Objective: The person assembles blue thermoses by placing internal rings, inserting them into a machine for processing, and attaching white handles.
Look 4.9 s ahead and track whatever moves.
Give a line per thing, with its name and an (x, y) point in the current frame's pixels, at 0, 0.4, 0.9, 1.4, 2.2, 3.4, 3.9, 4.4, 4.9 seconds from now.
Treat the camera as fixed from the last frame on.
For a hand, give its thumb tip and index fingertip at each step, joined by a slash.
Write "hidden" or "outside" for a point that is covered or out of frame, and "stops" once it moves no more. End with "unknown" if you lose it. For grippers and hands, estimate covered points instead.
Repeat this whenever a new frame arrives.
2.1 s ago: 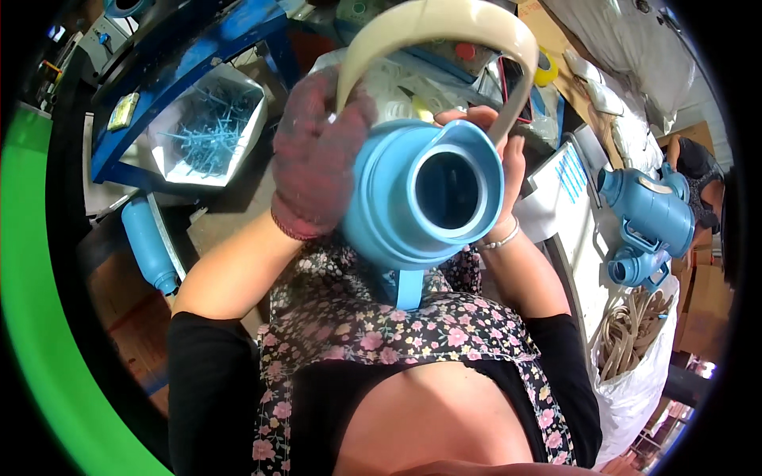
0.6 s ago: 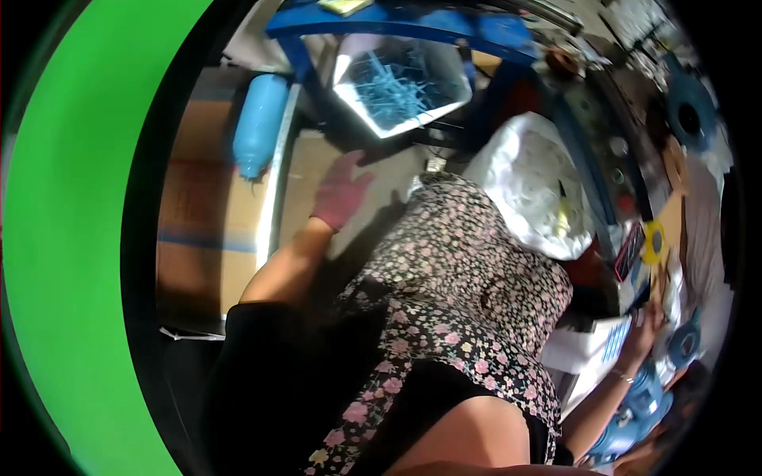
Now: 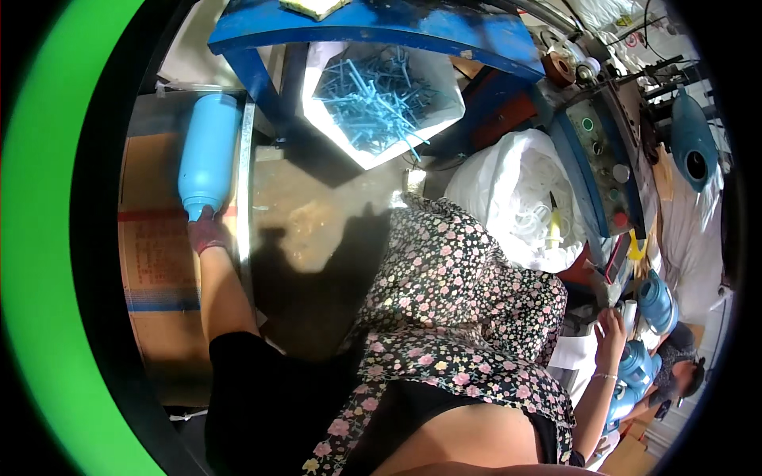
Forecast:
blue thermos shell: (208, 155) (197, 156) (532, 316) (480, 289) (582, 205) (401, 98) (493, 258) (487, 262) (493, 260)
yellow-handled knife: (554, 224) (554, 224) (554, 224) (554, 224) (554, 224) (531, 202) (544, 201) (535, 211) (573, 196)
blue and white barcode sticker: hidden hidden hidden (600, 318) (607, 296) hidden hidden hidden hidden
left hand: (207, 200)/(211, 203) (201, 203)/(197, 192) (491, 367)/(503, 327) (481, 302)/(486, 255) (513, 245)/(517, 248) (338, 248)/(328, 187) (434, 288)/(431, 237) (416, 289)/(419, 243) (438, 265)/(438, 214)
right hand: (610, 312)/(607, 305) (516, 267)/(514, 244) (510, 299)/(512, 264) (598, 313)/(602, 309) (607, 304)/(621, 290) (527, 216)/(535, 203) (545, 216)/(543, 208) (548, 207)/(542, 203) (580, 202)/(575, 194)

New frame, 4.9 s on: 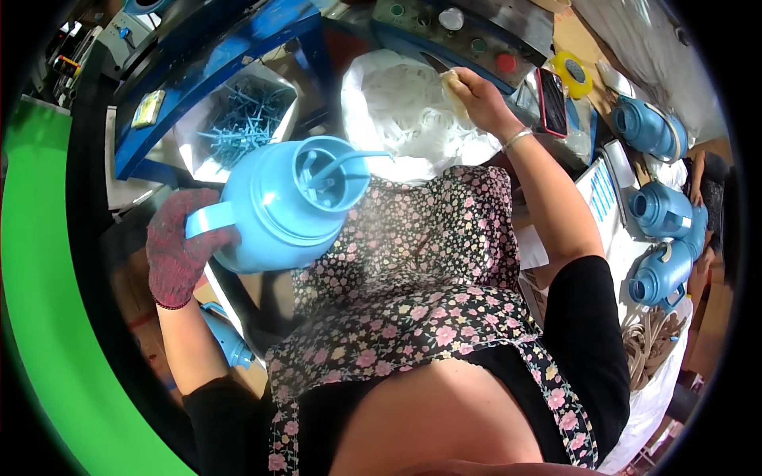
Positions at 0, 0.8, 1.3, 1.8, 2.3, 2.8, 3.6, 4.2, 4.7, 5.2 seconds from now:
blue thermos shell: (286, 205) (305, 232) (290, 158) (261, 103) (215, 99) (166, 144) (521, 247) (520, 233) (544, 277) (524, 313)
yellow-handled knife: (449, 81) (401, 182) (414, 191) (346, 133) (444, 103) (467, 124) stops
translucent white ring: hidden hidden hidden hidden hidden hidden hidden (517, 183) (514, 258) hidden
left hand: (231, 235)/(207, 198) (252, 244)/(244, 209) (295, 223)/(284, 205) (234, 166)/(218, 145) (178, 167)/(157, 154) (139, 250)/(113, 234) (357, 317)/(366, 217) (455, 276)/(496, 174) (482, 282)/(503, 249) (481, 333)/(524, 290)
right hand: (450, 81)/(444, 77) (426, 189)/(416, 175) (431, 201)/(429, 191) (401, 134)/(364, 122) (446, 127)/(442, 117) (426, 149)/(425, 148) (424, 164)/(426, 163) (561, 135)/(530, 105) (551, 282)/(549, 267) (528, 317)/(533, 306)

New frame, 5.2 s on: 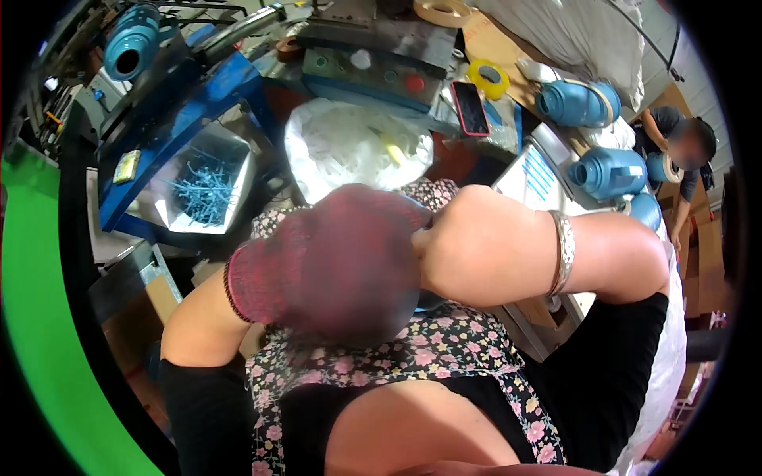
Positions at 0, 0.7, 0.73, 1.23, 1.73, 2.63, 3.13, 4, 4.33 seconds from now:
blue thermos shell: (424, 256) (332, 70) (336, 65) (150, 44) (154, 30) stops
blue thermos shell: (132, 43) (125, 47) (122, 55) (130, 265) (110, 215) (539, 184) (478, 147) (513, 160) (515, 156)
blue and white barcode sticker: hidden hidden hidden hidden hidden (538, 206) (477, 138) (507, 128) (506, 123)
left hand: (397, 284)/(423, 241) (149, 98)/(136, 90) (150, 101)/(139, 96) (125, 364)/(107, 369) (79, 283)/(70, 265) (394, 22)/(390, 2) (354, 145)/(354, 115) (373, 24)/outside (373, 19)/outside
right hand: (455, 277)/(457, 267) (463, 104)/(440, 96) (457, 96)/(430, 92) (133, 49)/(144, 59) (114, 149)/(107, 76) (555, 287)/(543, 267) (524, 264)/(496, 236) (537, 272)/(517, 245) (541, 270)/(520, 242)

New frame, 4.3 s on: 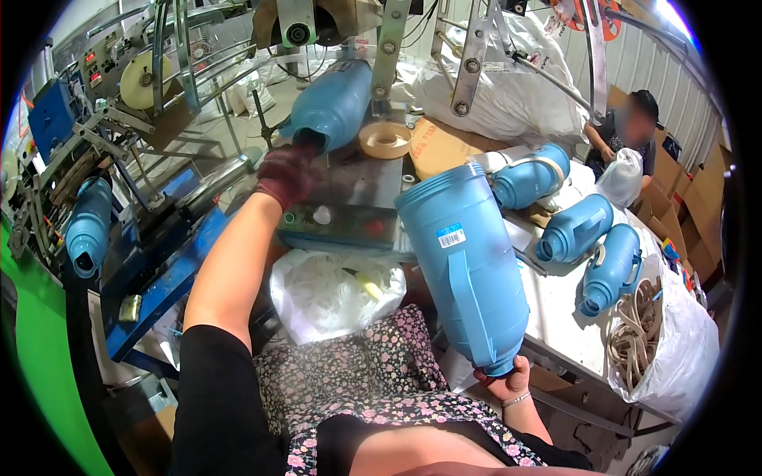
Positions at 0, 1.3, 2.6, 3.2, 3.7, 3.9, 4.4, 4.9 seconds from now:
blue thermos shell: (467, 264) (342, 101) (323, 109) stops
blue thermos shell: (331, 107) (180, 308) (404, 311) (396, 303) (395, 298) (358, 315) (418, 338) (412, 329)
cream arched handle: hidden hidden (641, 226) (388, 207) (372, 199) (357, 201) (404, 223) (382, 218)
left hand: (315, 172)/(308, 151) (176, 407)/(148, 384) (356, 303)/(371, 277) (375, 303)/(392, 285) (376, 293)/(390, 276) (321, 247)/(307, 219) (387, 268)/(388, 257) (370, 277)/(368, 266)
right hand: (516, 356)/(492, 337) (329, 122)/(324, 127) (637, 248)/(641, 238) (447, 200)/(433, 209) (490, 215)/(478, 223) (483, 284)/(492, 262) (457, 256)/(443, 251) (442, 273)/(422, 276)

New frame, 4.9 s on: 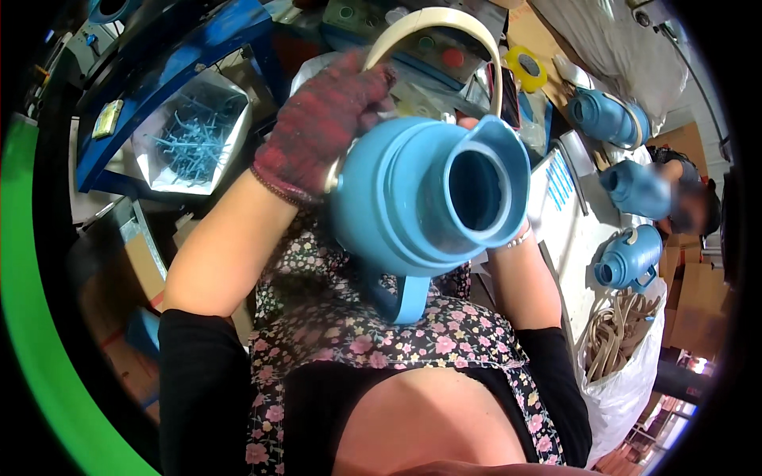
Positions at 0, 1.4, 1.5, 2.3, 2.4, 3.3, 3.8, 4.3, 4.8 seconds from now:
blue thermos shell: (423, 196) (638, 259) (635, 260) (656, 232) stops
blue thermos shell: hidden hidden hidden (161, 332) (161, 332) (170, 347) (159, 312) (507, 165) (585, 187)
cream arched handle: (438, 17) (633, 238) (632, 239) hidden hidden hidden hidden hidden hidden
left hand: (388, 91)/(391, 76) (366, 162)/(365, 133) (347, 167)/(348, 142) (273, 161)/(271, 156) (247, 176)/(246, 172) (210, 337)/(204, 334) (191, 292)/(194, 266) (379, 265)/(356, 224) (425, 257)/(413, 226)
right hand: (491, 134)/(463, 124) (626, 237)/(639, 255) (611, 261)/(624, 282) (611, 203)/(610, 198) (558, 190)/(556, 182) (521, 208)/(519, 204) (489, 214)/(493, 207) (556, 196)/(556, 192) (564, 190)/(565, 188)

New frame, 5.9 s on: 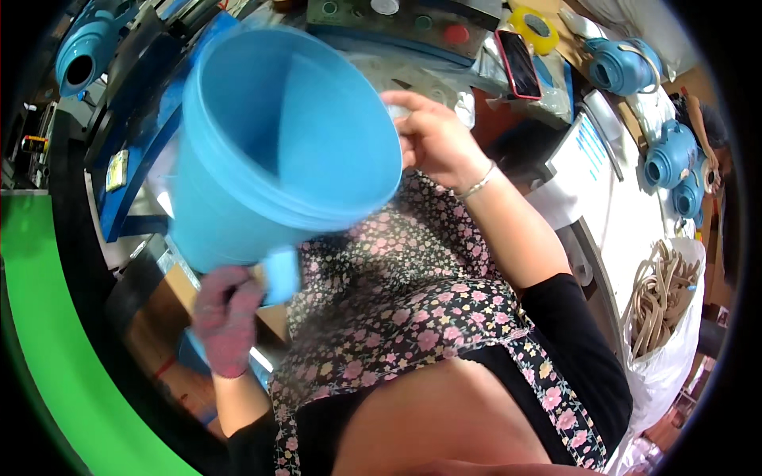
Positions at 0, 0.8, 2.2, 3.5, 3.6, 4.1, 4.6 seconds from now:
blue thermos shell: (276, 149) (150, 299) (217, 232) (87, 182) (100, 203) (430, 359) (482, 340)
yellow-handled knife: hidden (418, 98) (387, 191) hidden hidden (421, 122) (421, 122)
translucent white ring: hidden hidden hidden (372, 106) (378, 88) (417, 114) (453, 297)
left hand: (264, 292)/(254, 274) (127, 383)/(114, 347) (222, 253)/(199, 243) (106, 267)/(83, 267) (99, 302)/(76, 289) (398, 385)/(433, 303) (408, 344)/(431, 275)
right hand: (396, 114)/(373, 104) (422, 115)/(424, 105) (421, 202)/(395, 173) (382, 120)/(387, 122) (385, 102)/(387, 102) (439, 129)/(424, 82) (531, 306)/(529, 312)

